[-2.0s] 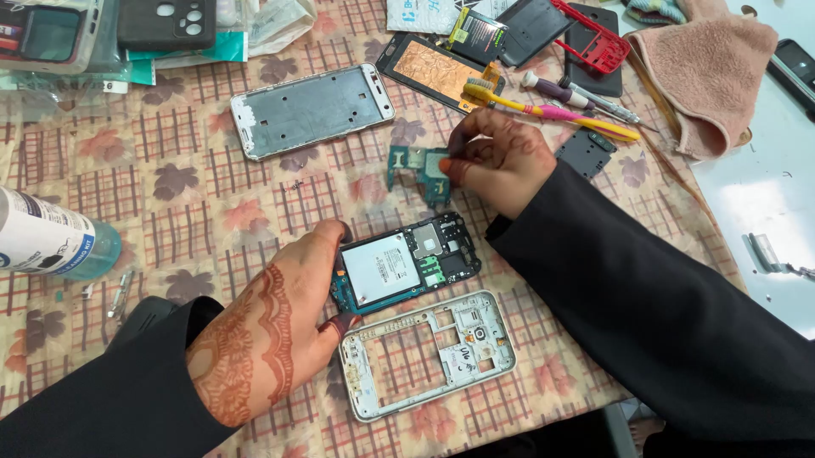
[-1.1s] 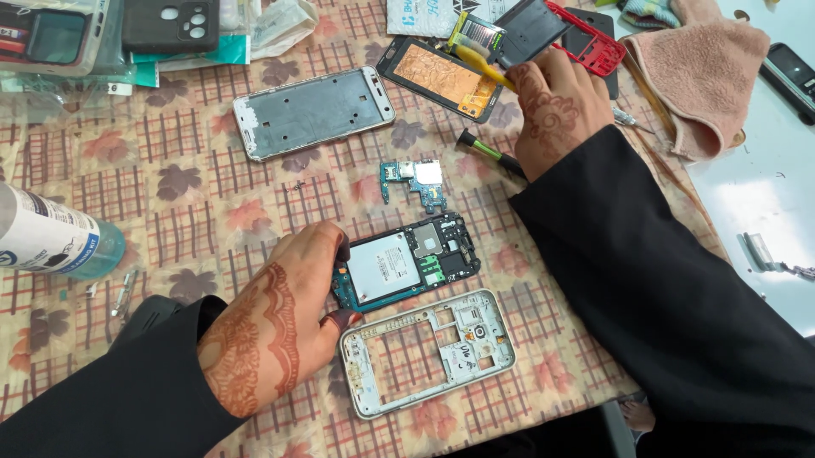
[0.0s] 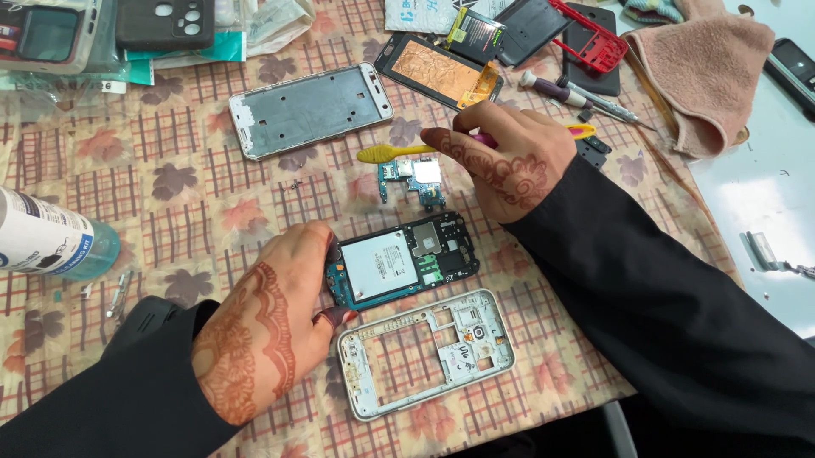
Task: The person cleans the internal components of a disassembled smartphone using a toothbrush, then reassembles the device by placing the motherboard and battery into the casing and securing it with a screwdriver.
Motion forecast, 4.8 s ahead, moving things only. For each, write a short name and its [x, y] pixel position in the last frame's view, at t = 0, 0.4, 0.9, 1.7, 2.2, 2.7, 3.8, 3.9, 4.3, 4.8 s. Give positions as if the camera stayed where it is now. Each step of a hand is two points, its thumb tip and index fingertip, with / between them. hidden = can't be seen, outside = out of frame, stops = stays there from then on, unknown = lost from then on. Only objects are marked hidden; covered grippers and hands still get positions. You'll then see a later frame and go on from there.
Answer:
yellow and pink toothbrush: [481, 141] [480, 142] [476, 147] [484, 208] [482, 205] [477, 201] [415, 196] [405, 218] [406, 250] [403, 217]
thin teal circuit board strip: [374, 302] [375, 301] [376, 299] [401, 289] [385, 292] [369, 295] [302, 236] [299, 237] [302, 230] [305, 222]
left hand: [333, 311]/[331, 232] [326, 315]/[332, 233] [316, 326]/[349, 255] [343, 321]/[380, 261] [353, 324]/[393, 269] [355, 323]/[399, 270] [284, 314]/[288, 274] [280, 315]/[288, 283] [294, 290]/[289, 263] [321, 302]/[306, 259]
right hand: [461, 143]/[422, 130] [455, 147]/[423, 131] [455, 149]/[422, 139] [440, 205]/[494, 208] [439, 203]/[493, 207] [429, 203]/[482, 202] [426, 204]/[403, 184] [429, 220]/[397, 205] [418, 266]/[391, 249] [414, 227]/[388, 205]

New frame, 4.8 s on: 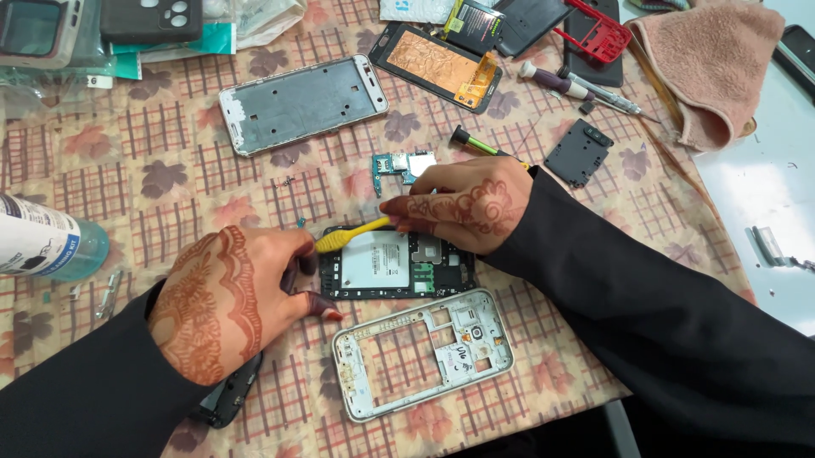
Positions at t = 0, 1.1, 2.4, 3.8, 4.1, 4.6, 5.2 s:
yellow and pink toothbrush: [401, 218] [397, 228] [404, 237] [412, 234] [405, 244] [411, 211] [456, 199]
left hand: [318, 304]/[302, 260] [317, 324]/[319, 238] [309, 308]/[331, 223] [350, 328]/[334, 215] [355, 330]/[336, 219] [362, 334]/[330, 213] [370, 328]/[325, 219]
right hand: [412, 227]/[385, 206] [405, 245]/[389, 219] [406, 249]/[396, 231] [422, 239]/[405, 226] [419, 246]/[401, 238] [414, 226]/[401, 204] [457, 206]/[443, 193]

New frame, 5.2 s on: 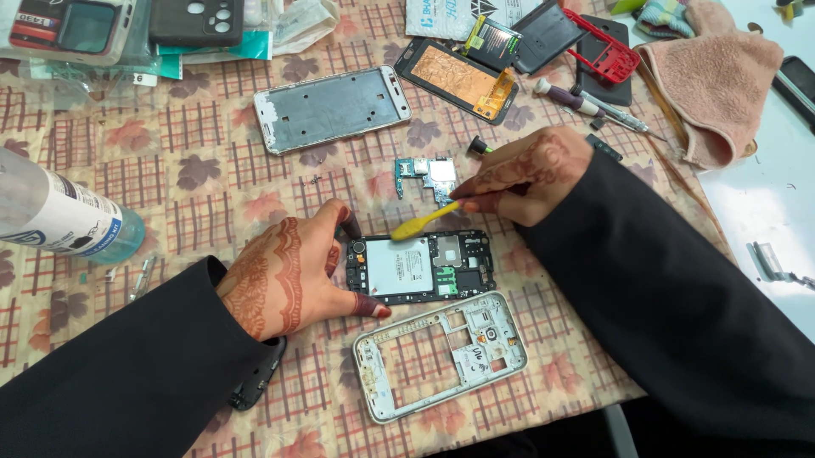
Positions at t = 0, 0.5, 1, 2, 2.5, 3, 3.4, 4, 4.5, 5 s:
yellow and pink toothbrush: [471, 200] [507, 190] [505, 189] [506, 222] [442, 253] [529, 236] [514, 217] [523, 208] [503, 197] [504, 199]
black phone chassis with white label: [420, 267] [422, 262] [424, 262] [426, 251] [424, 259] [421, 259] [421, 259] [414, 258] stops
left hand: [386, 320]/[344, 216] [384, 302]/[350, 215] [387, 301]/[367, 217] [385, 300]/[359, 208] [351, 312]/[358, 225] [385, 299]/[362, 221] [387, 302]/[370, 230] [374, 303]/[355, 222] stops
right hand: [472, 207]/[459, 194] [498, 206]/[492, 189] [501, 209]/[499, 187] [502, 242]/[496, 223] [447, 272]/[435, 245] [532, 250]/[518, 234] [514, 232]/[506, 217] [520, 223]/[517, 207] [490, 217]/[487, 197] [493, 221]/[494, 202]

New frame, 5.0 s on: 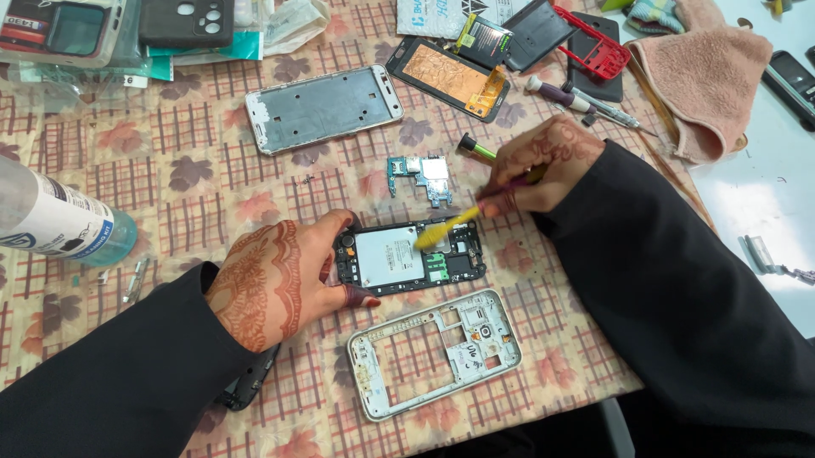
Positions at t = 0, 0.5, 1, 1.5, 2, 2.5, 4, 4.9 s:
yellow and pink toothbrush: [499, 195] [491, 187] [507, 173] [499, 178] [504, 177] [486, 189] [513, 182] [479, 197]
black phone chassis with white label: [410, 256] [404, 256] [398, 256] [396, 255] [397, 257] [398, 258] [396, 256] [388, 261]
left hand: [372, 299]/[348, 217] [359, 304]/[339, 221] [360, 306]/[329, 219] [358, 305]/[325, 221] [359, 306]/[327, 218] [360, 309]/[331, 214] [361, 306]/[327, 213] [360, 315]/[317, 241]
right hand: [488, 217]/[489, 198] [479, 207]/[479, 189] [497, 190]/[500, 175] [487, 196]/[486, 179] [498, 184]/[494, 179] [476, 205]/[475, 190] [505, 197]/[505, 182] [471, 214]/[472, 195]

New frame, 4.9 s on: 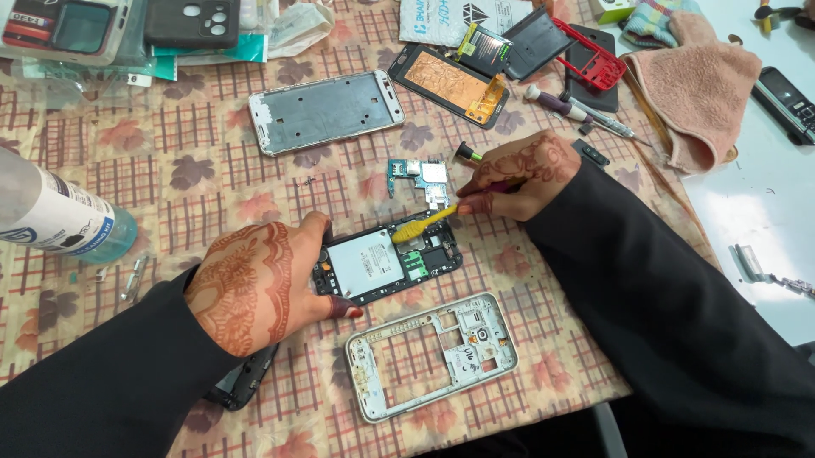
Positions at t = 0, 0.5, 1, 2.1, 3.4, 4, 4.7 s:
yellow and pink toothbrush: [476, 198] [469, 195] [502, 177] [498, 173] [508, 177] [514, 194] [517, 187]
left hand: [357, 314]/[314, 240] [351, 321]/[311, 241] [351, 320]/[309, 239] [348, 321]/[307, 220] [349, 315]/[319, 211] stops
right hand: [468, 215]/[469, 196] [453, 210]/[456, 191] [489, 193]/[496, 174] [484, 194]/[487, 172] [499, 192]/[505, 176] [505, 208]/[510, 192] [508, 202]/[515, 187]

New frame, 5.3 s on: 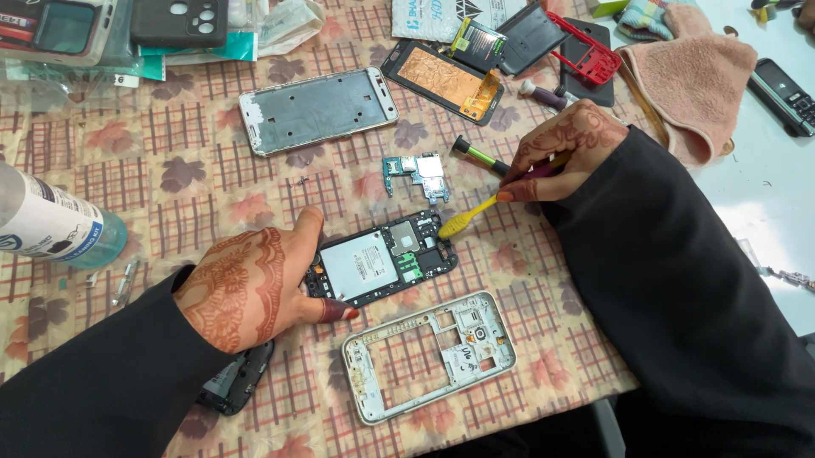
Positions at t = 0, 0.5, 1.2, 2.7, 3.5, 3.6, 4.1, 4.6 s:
yellow and pink toothbrush: [514, 187] [511, 194] [510, 200] [507, 203] [513, 207] [520, 208] [519, 207] [488, 220]
right hand: [506, 203]/[512, 186] [505, 209]/[512, 189] [500, 218]/[502, 199] [499, 220]/[500, 204] [507, 222]/[507, 204] [512, 226]/[511, 208] [511, 225]/[509, 209] [482, 243]/[485, 222]

